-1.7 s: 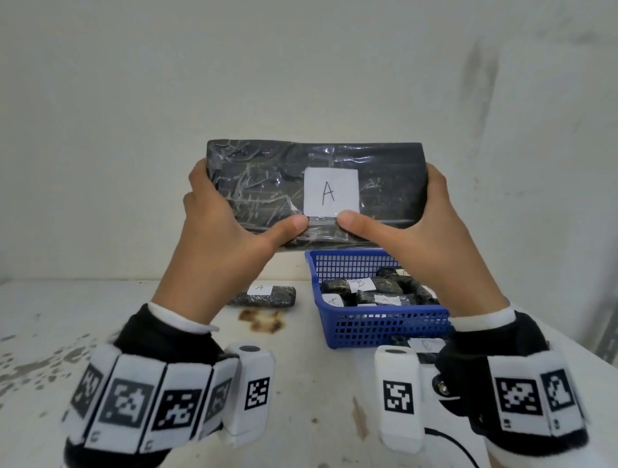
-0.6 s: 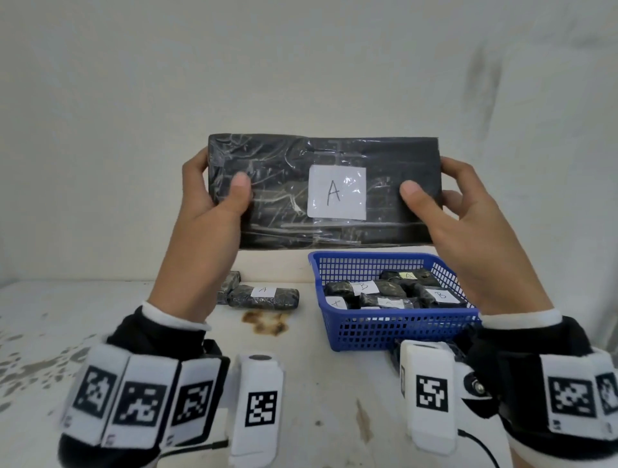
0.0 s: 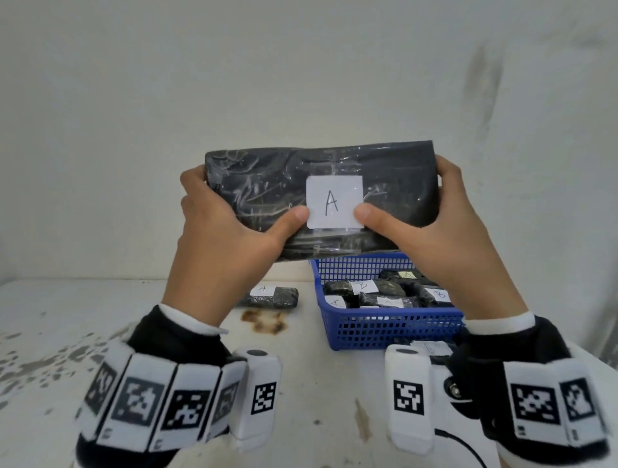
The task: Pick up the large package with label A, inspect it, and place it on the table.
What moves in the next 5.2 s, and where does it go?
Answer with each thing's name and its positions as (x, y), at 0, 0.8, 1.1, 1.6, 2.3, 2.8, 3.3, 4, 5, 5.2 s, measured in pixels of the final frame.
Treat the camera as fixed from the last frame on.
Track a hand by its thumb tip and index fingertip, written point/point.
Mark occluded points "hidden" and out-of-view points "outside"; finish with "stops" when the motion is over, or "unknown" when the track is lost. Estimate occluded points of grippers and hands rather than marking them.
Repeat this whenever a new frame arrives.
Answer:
large black plastic-wrapped package with label A: (323, 200) (317, 219) (320, 221) (322, 225) (319, 237) (316, 239) (321, 201) (328, 190) (325, 202) (319, 205)
left hand: (311, 208)/(232, 170) (316, 200)/(218, 179) (310, 196)/(220, 166) (218, 167)/(213, 178) (292, 184)/(216, 178) (305, 187)/(219, 183) (236, 181)/(224, 141) (243, 161)/(225, 148) (320, 205)/(227, 168) (316, 194)/(215, 170)
right hand: (357, 206)/(413, 148) (345, 192)/(407, 156) (374, 181)/(407, 159) (424, 159)/(403, 163) (358, 186)/(399, 175) (334, 203)/(401, 172) (384, 188)/(417, 153) (416, 165)/(426, 161) (343, 201)/(422, 162) (332, 198)/(410, 167)

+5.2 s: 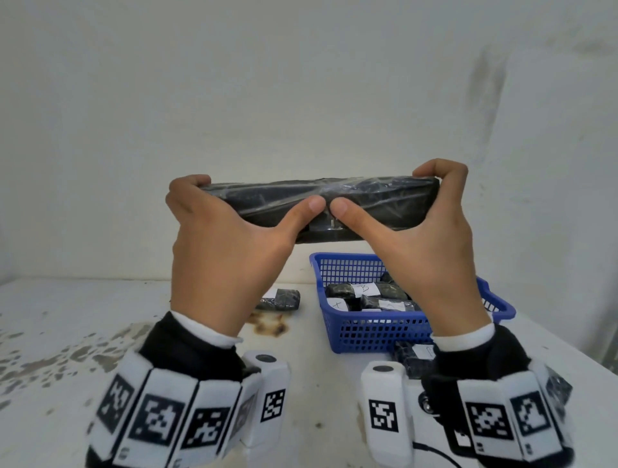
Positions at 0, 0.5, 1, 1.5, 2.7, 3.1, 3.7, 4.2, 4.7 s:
large black plastic-wrapped package with label A: (323, 208) (323, 195) (321, 190) (328, 180) (316, 183) (316, 183) (321, 202) (331, 205) (320, 211)
left hand: (321, 197)/(220, 172) (268, 178)/(221, 158) (232, 159)/(213, 155) (247, 171)/(238, 153) (302, 195)/(217, 127) (246, 168)/(210, 130) (216, 161)/(212, 164) (312, 215)/(210, 123) (333, 215)/(225, 143)
right hand: (338, 201)/(414, 171) (386, 174)/(414, 152) (407, 187)/(428, 147) (408, 193)/(400, 161) (356, 194)/(413, 142) (393, 177)/(413, 152) (409, 170)/(430, 154) (371, 195)/(444, 122) (333, 219)/(433, 138)

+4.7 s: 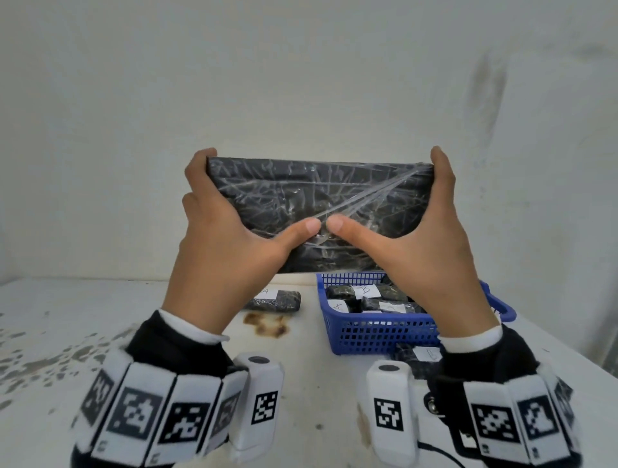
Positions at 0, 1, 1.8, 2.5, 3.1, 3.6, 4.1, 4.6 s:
large black plastic-wrapped package with label A: (322, 213) (327, 229) (324, 234) (339, 195) (327, 187) (324, 191) (329, 200) (337, 194)
left hand: (335, 217)/(229, 146) (255, 168)/(234, 173) (303, 180)/(237, 173) (272, 176)/(244, 151) (277, 193)/(239, 143) (297, 203)/(234, 146) (324, 210)/(236, 166) (295, 180)/(235, 155)
right hand: (335, 222)/(434, 141) (388, 177)/(410, 168) (342, 206)/(410, 194) (415, 188)/(436, 156) (420, 184)/(424, 158) (364, 200)/(420, 151) (351, 210)/(425, 145) (382, 178)/(439, 149)

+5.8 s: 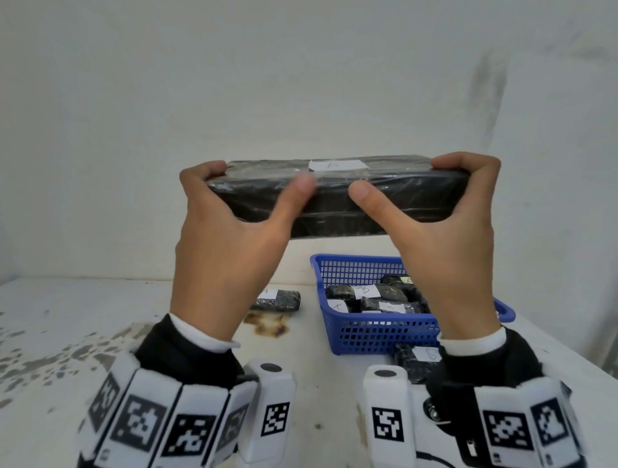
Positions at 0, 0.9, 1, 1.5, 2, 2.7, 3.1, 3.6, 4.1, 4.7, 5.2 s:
large black plastic-wrapped package with label A: (336, 196) (334, 181) (332, 181) (325, 179) (325, 175) (326, 194) (335, 211) (337, 210) (337, 220) (335, 221) (337, 231)
left hand: (309, 163)/(240, 159) (296, 208)/(238, 154) (304, 214)/(236, 143) (334, 224)/(218, 141) (265, 177)/(216, 129) (213, 163)/(215, 165) (242, 173)/(222, 135) (313, 208)/(215, 136) (330, 220)/(238, 159) (243, 166)/(233, 158) (300, 184)/(238, 169)
right hand: (361, 187)/(438, 161) (371, 203)/(421, 157) (365, 207)/(420, 155) (346, 213)/(419, 153) (392, 181)/(418, 169) (414, 176)/(452, 119) (425, 166)/(431, 157) (374, 193)/(454, 124) (349, 211)/(433, 151) (418, 166)/(434, 161) (372, 183)/(432, 163)

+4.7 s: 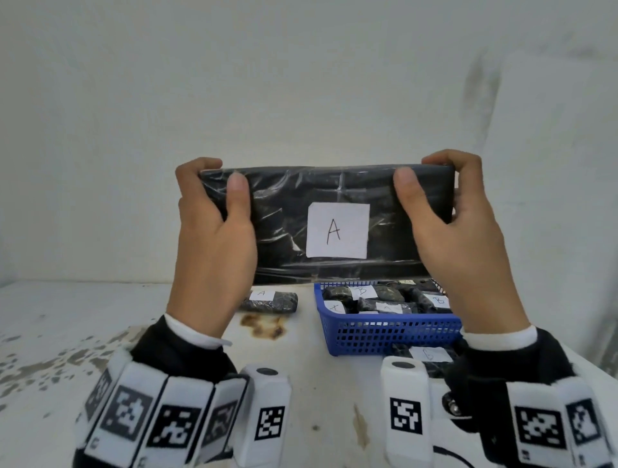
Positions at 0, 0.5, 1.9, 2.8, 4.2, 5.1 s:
large black plastic-wrapped package with label A: (328, 223) (330, 232) (325, 206) (325, 218) (330, 228) (336, 214)
left hand: (235, 169)/(226, 161) (292, 187)/(231, 172) (229, 168)/(227, 149) (316, 216)/(246, 180) (346, 266)/(321, 190) (330, 202)/(308, 181)
right hand: (410, 167)/(426, 162) (364, 185)/(424, 164) (424, 176)/(418, 165) (341, 221)/(389, 182) (343, 211)/(339, 198) (351, 213)/(366, 200)

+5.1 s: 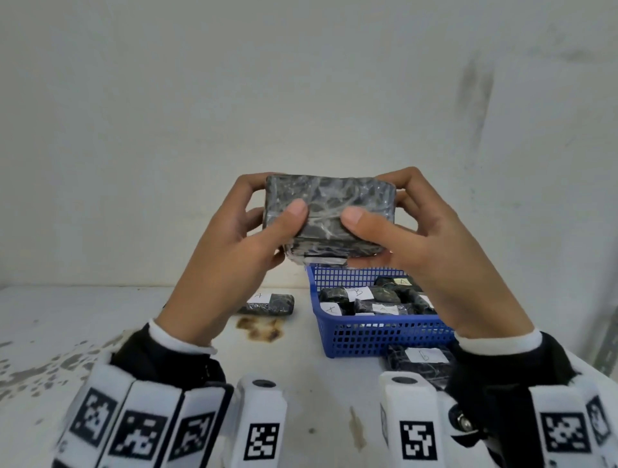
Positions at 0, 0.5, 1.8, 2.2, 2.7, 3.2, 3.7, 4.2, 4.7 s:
large black plastic-wrapped package with label A: (329, 217) (323, 230) (308, 159) (313, 171) (322, 174) (316, 195) (318, 218) (322, 236) (314, 247)
left hand: (323, 204)/(301, 184) (330, 202)/(291, 201) (303, 237)/(267, 175) (301, 218)/(273, 186) (291, 206)/(278, 200) (297, 213)/(283, 158) (299, 212)/(285, 153) (299, 209)/(288, 188) (300, 206)/(282, 168)
right hand: (343, 215)/(359, 202) (342, 225)/(362, 218) (320, 238)/(339, 176) (332, 231)/(342, 186) (344, 217)/(353, 186) (329, 213)/(336, 192) (326, 224)/(355, 173) (340, 210)/(357, 192) (331, 216)/(356, 185)

